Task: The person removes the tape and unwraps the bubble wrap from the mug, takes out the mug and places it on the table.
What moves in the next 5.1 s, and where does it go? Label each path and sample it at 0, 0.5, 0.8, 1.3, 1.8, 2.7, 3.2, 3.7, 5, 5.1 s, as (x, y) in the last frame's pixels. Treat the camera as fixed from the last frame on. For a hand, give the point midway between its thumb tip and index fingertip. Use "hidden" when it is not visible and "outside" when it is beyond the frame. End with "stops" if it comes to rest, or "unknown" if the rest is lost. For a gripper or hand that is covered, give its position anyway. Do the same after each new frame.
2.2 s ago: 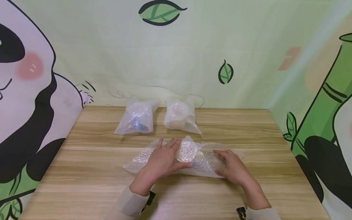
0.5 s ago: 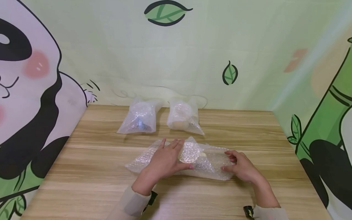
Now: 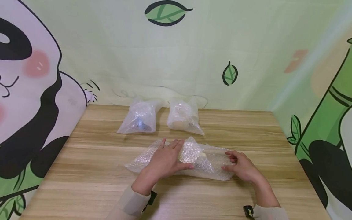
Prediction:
left hand: (186, 149) (186, 149) (185, 146) (180, 143) (179, 141) (180, 142) (179, 144) (177, 148) (175, 158) (174, 160)
right hand: (217, 157) (217, 156) (218, 154) (214, 152) (200, 155) (200, 157) (200, 160) (199, 165) (197, 178) (197, 179)

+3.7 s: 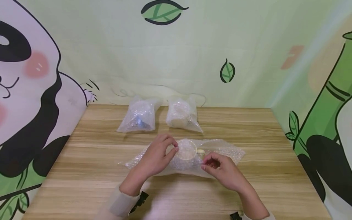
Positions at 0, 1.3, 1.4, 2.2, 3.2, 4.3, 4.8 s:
clear bubble wrap sheet: (187, 159) (186, 163) (186, 163) (186, 165) (186, 168) stops
left hand: (176, 145) (174, 156) (173, 157) (169, 167) (168, 164) (169, 173) (169, 175)
right hand: (197, 162) (196, 175) (196, 176) (196, 179) (199, 167) (199, 176) (199, 179)

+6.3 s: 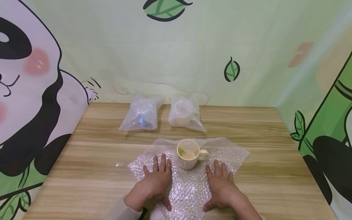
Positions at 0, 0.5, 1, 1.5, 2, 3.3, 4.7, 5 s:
left hand: (169, 177) (170, 176) (169, 159) (170, 150) (172, 154) (174, 155) (170, 157) (172, 165)
right hand: (201, 181) (201, 180) (204, 163) (208, 151) (205, 152) (201, 152) unknown

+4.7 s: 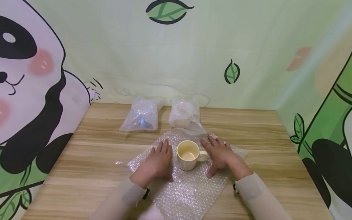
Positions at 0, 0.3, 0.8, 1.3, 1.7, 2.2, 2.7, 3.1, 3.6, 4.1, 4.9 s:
left hand: (170, 158) (172, 166) (174, 173) (172, 172) (170, 170) (170, 167) (170, 166) (169, 161) unknown

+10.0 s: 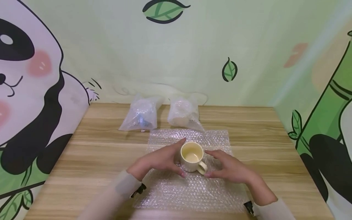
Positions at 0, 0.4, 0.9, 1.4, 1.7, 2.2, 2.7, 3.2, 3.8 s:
cream yellow mug: (192, 156) (192, 157) (192, 156) (192, 156) (193, 155) (194, 148) (198, 138) (206, 129) (212, 123)
left hand: (183, 152) (188, 153) (190, 156) (190, 156) (190, 154) (191, 148) (195, 139) (201, 133) (207, 126)
right hand: (201, 158) (197, 165) (195, 168) (196, 168) (197, 168) (198, 161) (204, 151) (212, 142) (218, 130)

